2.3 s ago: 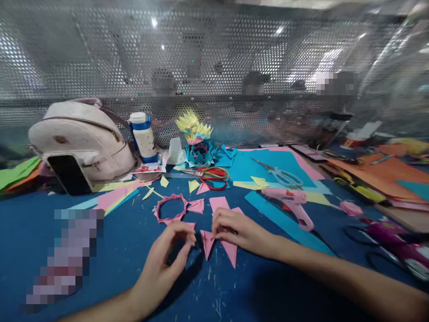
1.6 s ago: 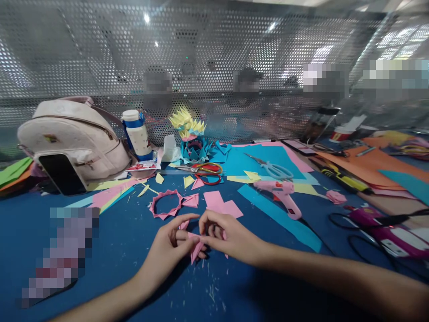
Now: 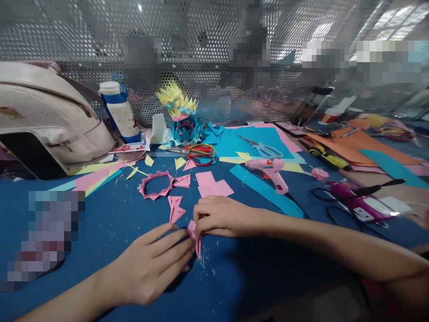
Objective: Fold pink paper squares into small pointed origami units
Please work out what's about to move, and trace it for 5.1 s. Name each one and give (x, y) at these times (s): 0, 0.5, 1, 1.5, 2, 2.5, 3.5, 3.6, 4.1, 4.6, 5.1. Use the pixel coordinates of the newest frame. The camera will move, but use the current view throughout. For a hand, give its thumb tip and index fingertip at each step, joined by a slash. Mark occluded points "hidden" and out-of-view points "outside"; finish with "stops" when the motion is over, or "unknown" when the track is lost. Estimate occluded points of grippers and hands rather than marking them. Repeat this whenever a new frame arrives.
left hand: (184, 263)/(198, 252) (186, 275)/(194, 249) (188, 280)/(197, 248) (190, 295)/(200, 254) (185, 288)/(192, 258) (183, 296)/(193, 265) (178, 256)/(191, 243) (177, 256)/(191, 243) (172, 311)/(189, 274) (175, 301)/(193, 271) (177, 300)/(194, 270)
right hand: (200, 231)/(197, 237) (204, 235)/(201, 238) (202, 235)/(202, 238) (202, 235)/(198, 237) (194, 237)/(197, 236) (195, 236)/(194, 233) (200, 244)/(200, 240) (201, 244)/(200, 240) (210, 256)/(201, 250) stops

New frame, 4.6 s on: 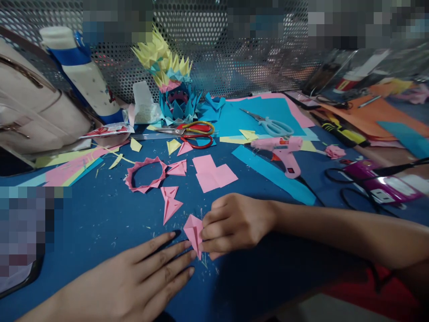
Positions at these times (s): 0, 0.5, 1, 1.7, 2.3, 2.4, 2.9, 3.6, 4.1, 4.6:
left hand: (174, 315)/(195, 274) (176, 310)/(195, 273) (174, 312)/(196, 274) (167, 321)/(201, 274) outside/(198, 275) outside/(199, 275) outside/(197, 277) outside/(201, 281) outside/(200, 272) outside/(196, 256)

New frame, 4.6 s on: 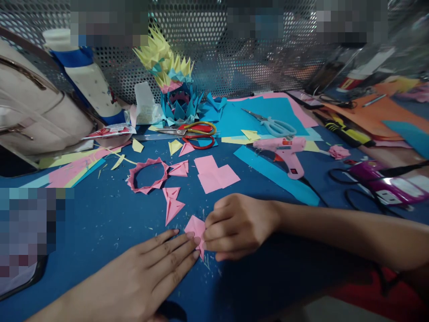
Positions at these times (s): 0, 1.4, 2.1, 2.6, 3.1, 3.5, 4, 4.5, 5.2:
left hand: outside/(199, 258) outside/(197, 254) outside/(196, 252) outside/(192, 237) unknown
right hand: (216, 262)/(206, 248) (216, 260)/(206, 248) (214, 253)/(209, 243) (213, 249)/(207, 240) stops

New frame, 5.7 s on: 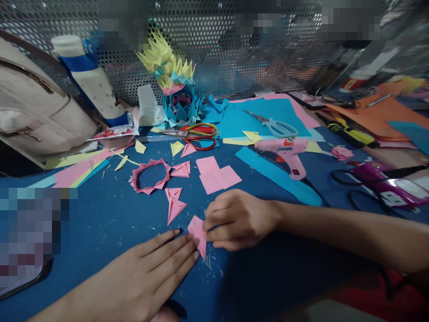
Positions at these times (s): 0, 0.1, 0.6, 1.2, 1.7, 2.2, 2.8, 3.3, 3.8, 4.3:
left hand: outside/(199, 258) outside/(200, 256) (184, 317)/(200, 257) outside/(202, 258) outside/(203, 261) outside/(208, 263) outside/(207, 255) outside/(207, 256) stops
right hand: (216, 248)/(209, 241) (216, 249)/(209, 241) (220, 261)/(209, 252) (219, 261)/(209, 251) (220, 261)/(209, 251) (222, 265)/(209, 258) (221, 242)/(211, 237) (218, 235)/(207, 233) (213, 240)/(198, 233) (202, 238)/(184, 231)

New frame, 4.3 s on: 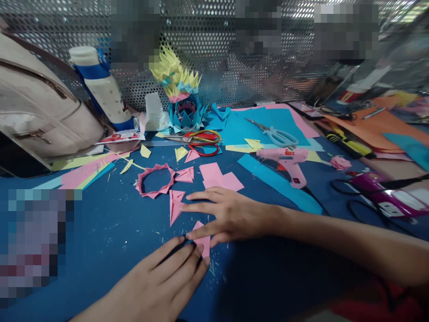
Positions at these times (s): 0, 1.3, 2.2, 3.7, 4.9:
pink kite-shaped folded paper: (202, 239) (206, 254) (207, 260) (203, 256) (203, 249)
left hand: outside/(209, 263) (198, 290)/(206, 262) (198, 265)/(211, 263) (189, 268)/(196, 261) (189, 279)/(204, 262)
right hand: (205, 244)/(188, 237) (205, 249)/(203, 241) (207, 250)/(206, 248) (203, 240)/(202, 239) (208, 257)/(207, 245)

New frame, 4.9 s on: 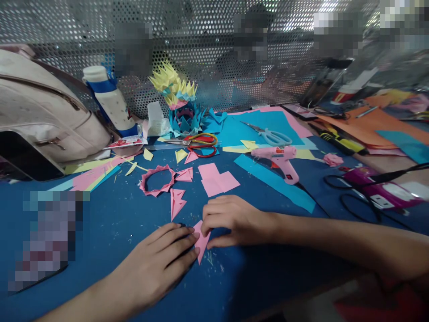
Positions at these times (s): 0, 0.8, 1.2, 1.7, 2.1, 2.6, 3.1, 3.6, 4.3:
left hand: (188, 264)/(202, 251) (193, 276)/(210, 252) (199, 281)/(206, 246) (201, 286)/(205, 247) (201, 291)/(205, 249) (203, 290)/(208, 246) (197, 279)/(207, 245) (194, 278)/(207, 245) (194, 277)/(207, 244)
right hand: (206, 246)/(205, 237) (204, 228)/(200, 223) (197, 228)/(189, 218) (195, 225)/(189, 221) (195, 223)/(189, 222) (194, 219)/(188, 221) (194, 218)/(188, 217) (193, 215)/(185, 216) (204, 222)/(201, 219)

